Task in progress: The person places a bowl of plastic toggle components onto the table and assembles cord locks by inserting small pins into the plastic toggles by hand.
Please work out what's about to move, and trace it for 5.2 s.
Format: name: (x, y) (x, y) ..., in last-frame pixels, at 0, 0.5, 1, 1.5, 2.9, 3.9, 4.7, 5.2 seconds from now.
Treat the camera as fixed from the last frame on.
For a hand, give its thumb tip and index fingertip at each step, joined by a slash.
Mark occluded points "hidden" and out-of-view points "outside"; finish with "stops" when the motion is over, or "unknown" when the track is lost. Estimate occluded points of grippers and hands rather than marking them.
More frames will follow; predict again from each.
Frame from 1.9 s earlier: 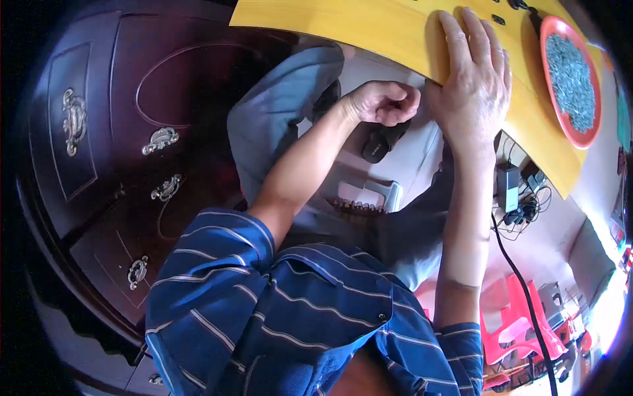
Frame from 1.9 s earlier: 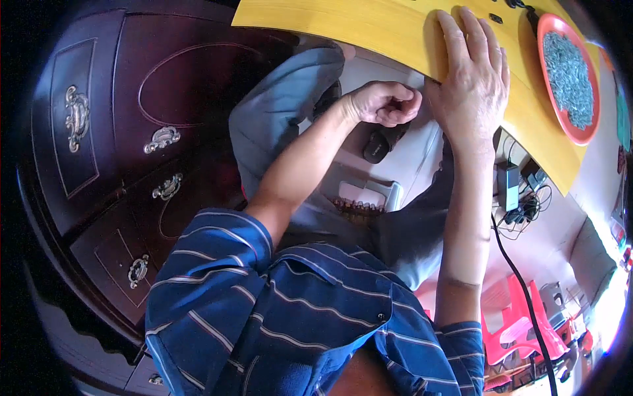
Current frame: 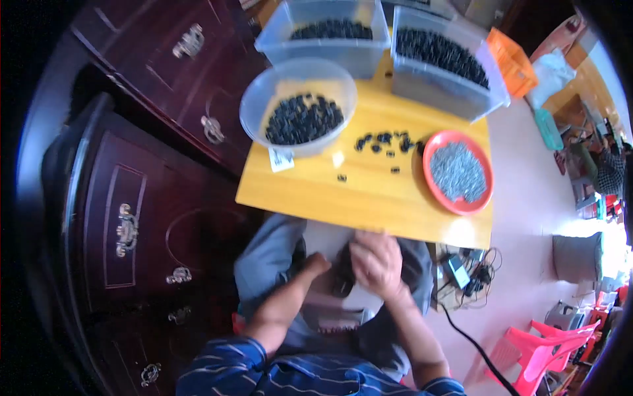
yellow wooden table: (371, 134) (386, 124) (387, 141) (379, 202) (381, 213) stops
round clear bowl of black toggles: (299, 109) (299, 109) (299, 109) (299, 109) (299, 109) (299, 109) (309, 208) (315, 208)
left hand: (300, 259)/(297, 256) (330, 281)/(331, 281) (315, 292)/(316, 294) (309, 313)/(314, 312) (333, 332)/(340, 324) (214, 209)/(236, 211) (247, 158)/(260, 148) (253, 168)/(251, 147)
right hand: (336, 259)/(333, 248) (402, 206)/(394, 198) (396, 225)/(393, 215) (381, 283)/(381, 266) (347, 323)/(336, 319) (362, 306)/(356, 304) (360, 309)/(356, 305) (356, 311)/(352, 307)

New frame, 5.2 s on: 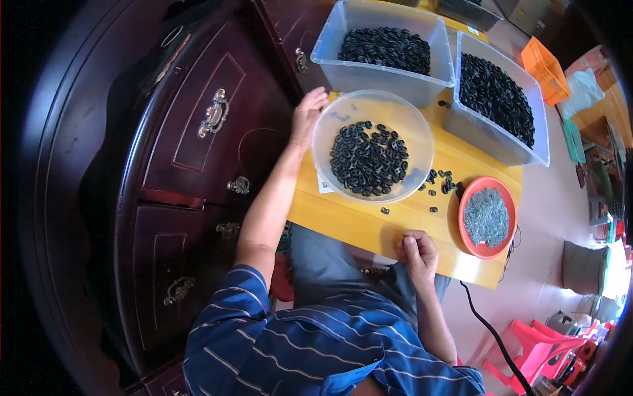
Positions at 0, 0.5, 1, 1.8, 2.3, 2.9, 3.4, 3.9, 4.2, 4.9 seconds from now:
round clear bowl of black toggles: (372, 148) (372, 144) (353, 129) (359, 134) stops
small black toggle base: (385, 211) (385, 211) (385, 211) (383, 204) (405, 228) (432, 258) (464, 271) hidden hidden hidden
oval black toggle cap: hidden hidden (413, 229) (434, 221) (439, 224) stops
left hand: (322, 105)/(321, 89) (321, 140)/(313, 119) (297, 120)/(291, 105) (385, 209)/(387, 201) (384, 211)/(378, 207) (432, 258)/(429, 259) (469, 249)/(471, 242) (466, 250)/(473, 239) (467, 250)/(473, 239) (470, 252)/(472, 249)
right hand: (408, 237)/(403, 236) (405, 236)/(400, 234) (417, 229)/(412, 221) (436, 226)/(439, 221) (441, 243)/(446, 233) (435, 262)/(430, 257) (471, 270)/(466, 270) (473, 270)/(471, 265) stops

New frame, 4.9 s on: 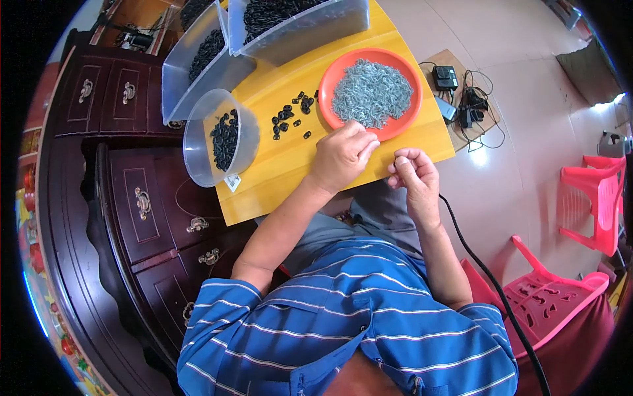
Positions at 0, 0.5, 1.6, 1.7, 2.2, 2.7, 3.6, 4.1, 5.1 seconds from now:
left hand: (377, 143)/(375, 139) (365, 178)/(365, 173) (328, 198)/(326, 194) (327, 197)/(326, 194) (327, 194)/(328, 195) (318, 200)/(319, 199) (316, 194)/(317, 198) (314, 200)/(314, 201) (308, 196)/(308, 197)
right hand: (401, 159)/(397, 154) (380, 172)/(378, 176) (341, 191)/(342, 195) (340, 192)/(342, 195) (337, 192)/(338, 195) (328, 195)/(329, 203) (327, 197)/(332, 205) (324, 195)/(323, 203) (314, 194)/(315, 199)

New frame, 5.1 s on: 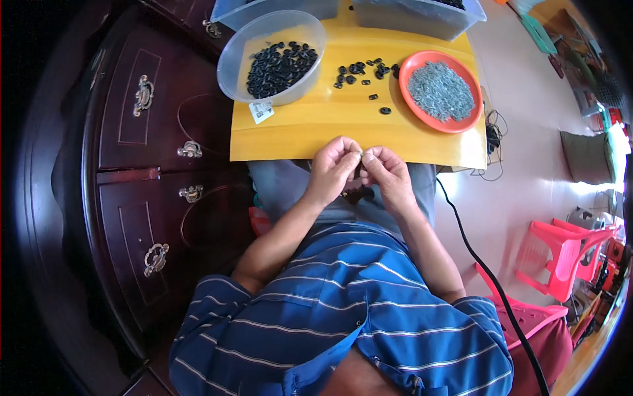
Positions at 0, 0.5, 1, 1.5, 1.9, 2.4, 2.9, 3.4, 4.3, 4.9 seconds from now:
small black toggle base: (361, 154) (364, 159) hidden hidden hidden hidden hidden (373, 143) (381, 133) (317, 119)
left hand: (358, 155)/(358, 156) (359, 159)/(359, 159) (354, 163)/(356, 169) (357, 166)/(362, 173) (353, 176)/(353, 184) (371, 166)/(367, 170) (364, 179)/(359, 177) (360, 144)/(361, 144) (372, 128)/(373, 130) (297, 142)/(299, 141)
right hand: (369, 155)/(364, 160) (368, 159)/(367, 162) (363, 167)/(364, 167) (368, 168)/(369, 167) (451, 114)/(452, 113) (381, 168)/(378, 172) (372, 174)/(370, 180) (380, 143)/(374, 144) (384, 137)/(386, 129) (336, 133)/(336, 129)

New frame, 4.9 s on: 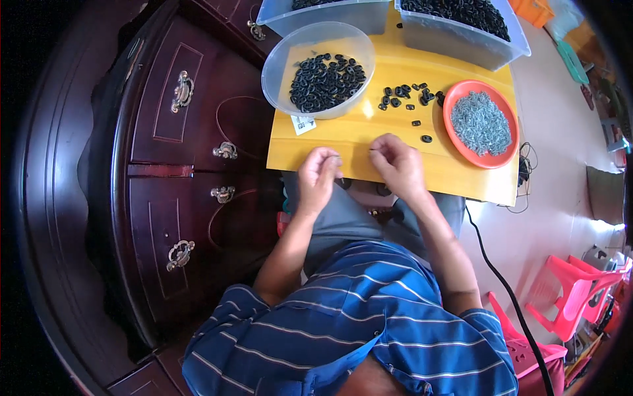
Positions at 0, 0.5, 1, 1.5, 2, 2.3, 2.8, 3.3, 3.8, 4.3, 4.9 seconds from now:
small black toggle base: (358, 137) (309, 124) stops
small black toggle base: (416, 123) (416, 123) (416, 123) (413, 137) (410, 151) (408, 160) (410, 155) (413, 157) (411, 157) (409, 158) (415, 163)
left hand: (335, 158)/(338, 157) (315, 156)/(317, 155) (325, 160)/(325, 159) (333, 162)/(335, 162) (364, 166)/(365, 166) (392, 165)/(394, 165) (403, 154)/(403, 154) (402, 151)/(403, 151) (402, 153)/(402, 153) (401, 154)/(401, 155) (409, 160)/(410, 161)
right hand: (375, 154)/(375, 150) (400, 142)/(403, 133) (423, 136)/(429, 127) (416, 125)/(422, 128) (404, 154)/(405, 155) (413, 157)/(411, 159) (415, 157)/(411, 153) (417, 156)/(418, 148) (414, 157)/(419, 151) (413, 158)/(419, 152) (417, 163)/(425, 158)

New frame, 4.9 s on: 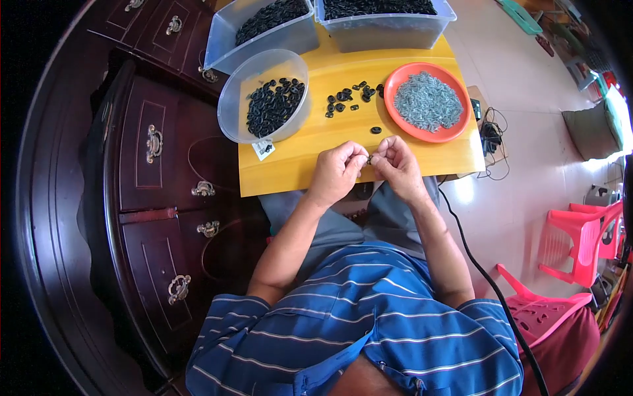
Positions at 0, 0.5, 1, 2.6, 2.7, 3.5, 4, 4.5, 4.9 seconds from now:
small black toggle base: (369, 158) (389, 155) (391, 149) (384, 154) (383, 154) (383, 166) (384, 155) (382, 148) (379, 141)
oval black toggle cap: (376, 130) (376, 130) (376, 127) (378, 153) (378, 153) (383, 165) (384, 154) (382, 147) (378, 140)
left hand: (362, 157)/(364, 158) (371, 152)/(372, 139) (375, 132)/(374, 127) (378, 159)/(382, 145) (377, 159)/(382, 146) (382, 177)/(391, 163) (387, 165)/(391, 141) (383, 153)/(385, 140) (381, 145)/(383, 130)
right hand: (373, 158)/(379, 151) (392, 155)/(399, 150) (396, 149)/(403, 146) (388, 152)/(393, 147) (388, 153)/(392, 147) (387, 166)/(385, 163) (391, 153)/(384, 152) (393, 144)/(386, 148) (388, 140)/(381, 143)

